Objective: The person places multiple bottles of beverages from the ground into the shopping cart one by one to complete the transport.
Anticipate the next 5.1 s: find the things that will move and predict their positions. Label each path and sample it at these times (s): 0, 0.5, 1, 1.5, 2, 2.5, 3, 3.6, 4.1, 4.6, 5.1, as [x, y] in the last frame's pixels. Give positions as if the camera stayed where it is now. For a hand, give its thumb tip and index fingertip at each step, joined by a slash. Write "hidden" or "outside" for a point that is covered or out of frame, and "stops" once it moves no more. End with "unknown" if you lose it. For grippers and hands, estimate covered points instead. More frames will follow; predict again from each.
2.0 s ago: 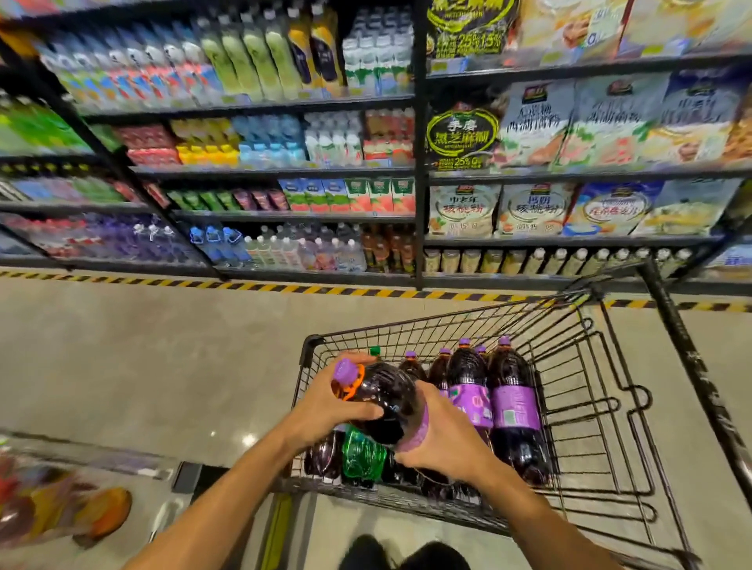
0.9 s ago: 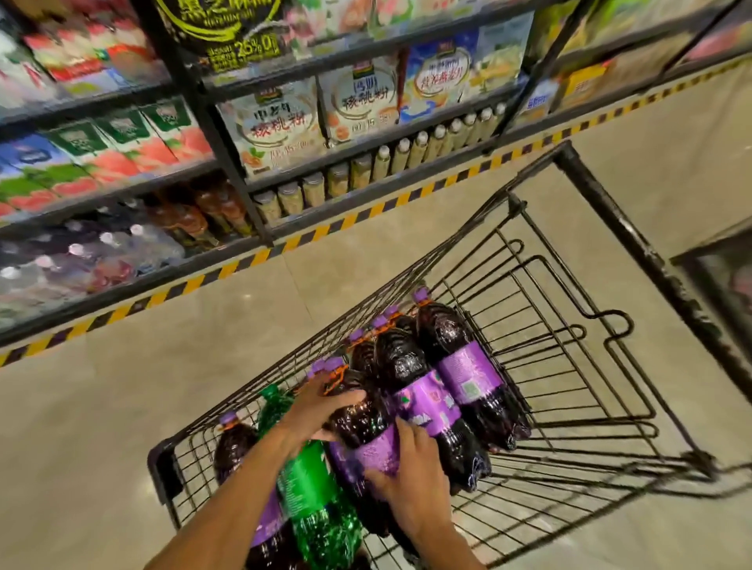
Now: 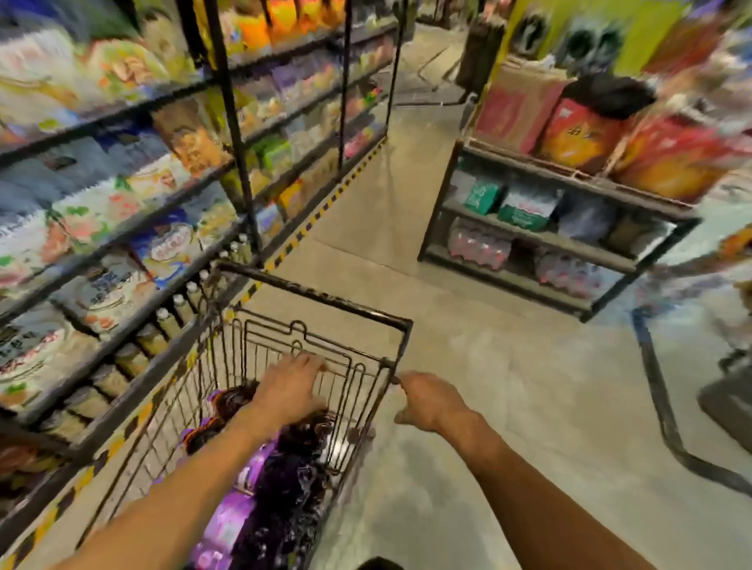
left hand: [328, 399]/[325, 365] [552, 433]/[557, 390] [711, 460]/[730, 431] outside outside outside outside outside outside outside outside
right hand: [394, 417]/[395, 383] [614, 467]/[613, 420] outside outside outside outside outside outside outside outside outside

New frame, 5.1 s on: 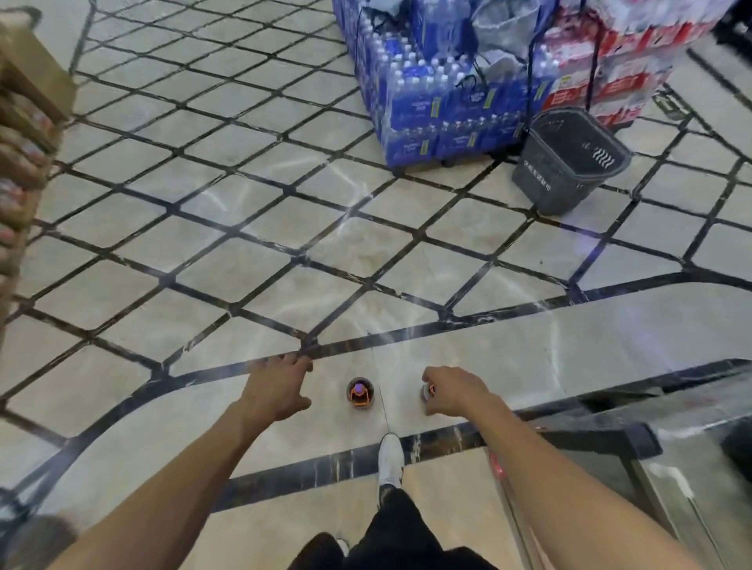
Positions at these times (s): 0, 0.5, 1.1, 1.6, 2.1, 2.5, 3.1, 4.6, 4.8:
purple-label grape soda bottle: [361, 393] [361, 393] [361, 395] [327, 389] [320, 403] [319, 389] [253, 350] hidden hidden
left hand: [311, 400]/[310, 364] [332, 390]/[329, 370] [369, 395]/[361, 376] [316, 380]/[316, 369] [305, 391]/[305, 380] [290, 376]/[290, 364] [179, 377]/[176, 341] unknown
right hand: [424, 407]/[425, 377] [387, 389]/[391, 370] [378, 395]/[382, 374] [356, 399]/[357, 377] [339, 406]/[339, 381] [340, 394]/[336, 364] [301, 355]/[271, 301] unknown

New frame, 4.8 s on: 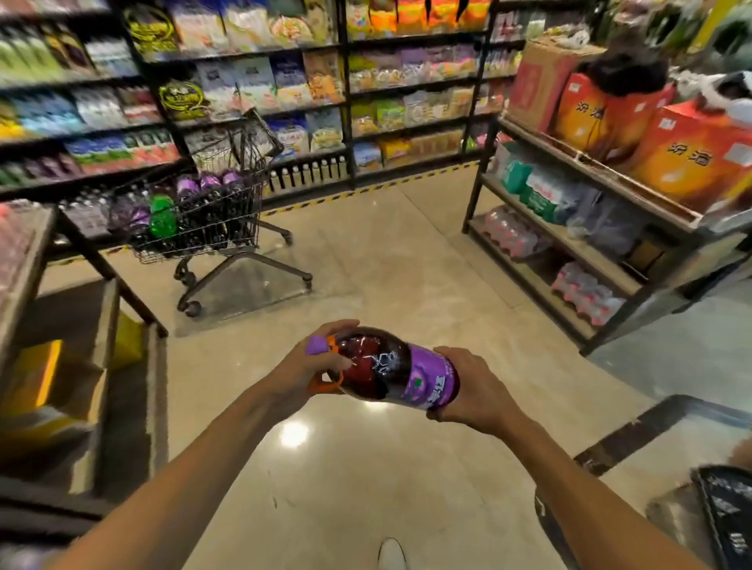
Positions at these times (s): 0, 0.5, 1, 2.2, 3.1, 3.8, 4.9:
purple-label grape soda bottle: [390, 369] [293, 275] [222, 209] [127, 138] [113, 111] [103, 106] [146, 169]
left hand: [354, 368]/[361, 326] [263, 289]/[261, 263] [198, 222]/[199, 204] [105, 142]/[107, 141] [94, 112]/[97, 115] [87, 112]/[94, 115] [158, 165]/[158, 172]
right hand: [428, 420]/[430, 373] [338, 319]/[331, 280] [275, 256]/[266, 222] [178, 175]/[169, 159] [154, 143]/[149, 130] [138, 134]/[144, 129] [143, 188]/[173, 192]

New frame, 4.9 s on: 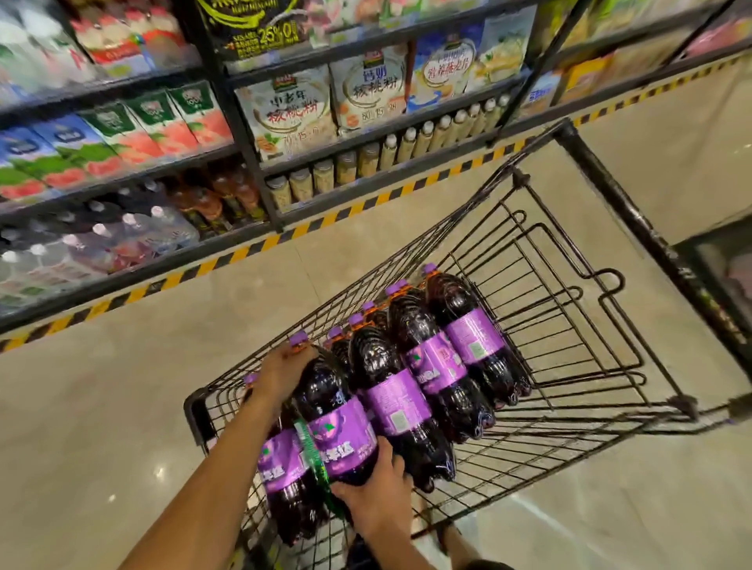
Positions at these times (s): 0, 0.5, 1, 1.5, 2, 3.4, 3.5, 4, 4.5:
purple-label grape soda bottle: [333, 425] [344, 423] [395, 485] [395, 485] hidden hidden hidden hidden hidden
left hand: [326, 355]/[317, 358] [333, 373]/[302, 350] [464, 409]/[458, 342] outside outside unknown
right hand: [333, 479]/[384, 435] [365, 480]/[383, 428] [565, 444]/[570, 398] outside outside unknown

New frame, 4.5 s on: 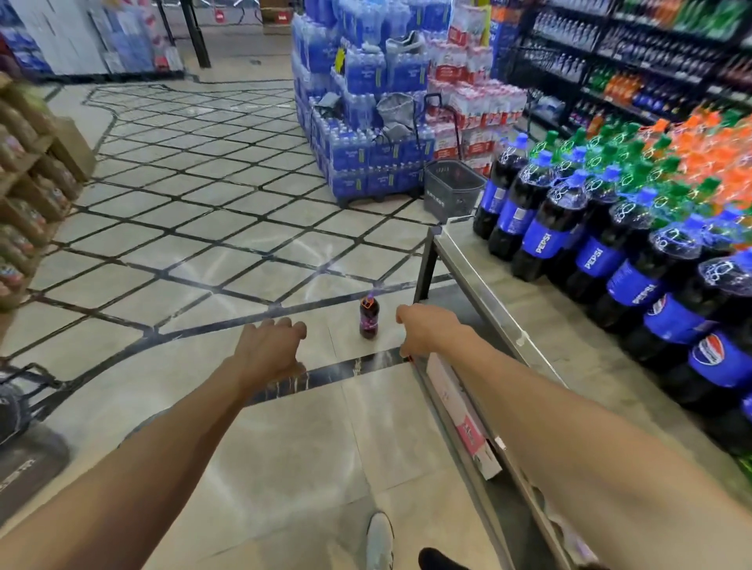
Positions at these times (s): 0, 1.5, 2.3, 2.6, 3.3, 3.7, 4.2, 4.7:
purple-label grape soda bottle: [369, 316] [369, 316] [369, 316] [369, 316] [348, 315] [340, 323] [337, 293] [341, 200]
left hand: [305, 366]/[304, 332] [323, 236]/[325, 226] [342, 274]/[337, 270] [344, 291]/[341, 286] [345, 300]/[345, 296] [336, 299]/[336, 297] [332, 263]/[332, 264] [328, 156]/[333, 160]
right hand: [403, 352]/[402, 319] [382, 241]/[387, 233] [381, 282]/[387, 279] [382, 294]/[387, 291] [362, 322]/[367, 311] [351, 324]/[357, 313] [350, 295]/[356, 285] [359, 206]/[367, 191]

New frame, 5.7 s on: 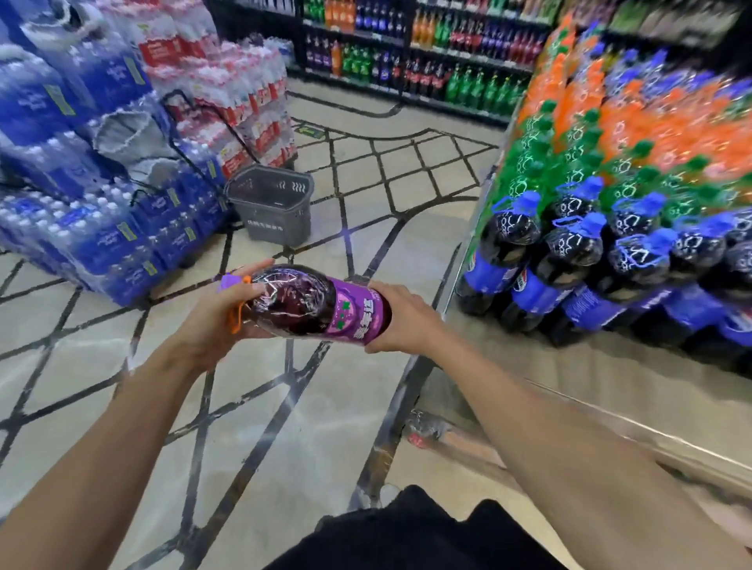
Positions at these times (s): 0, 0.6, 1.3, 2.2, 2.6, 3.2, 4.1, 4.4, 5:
purple-label grape soda bottle: [315, 304] [506, 346] outside outside outside hidden hidden hidden hidden
left hand: [267, 292]/[278, 264] [472, 314]/[490, 287] outside outside outside unknown
right hand: [362, 352]/[364, 289] [520, 425]/[561, 364] outside outside outside unknown

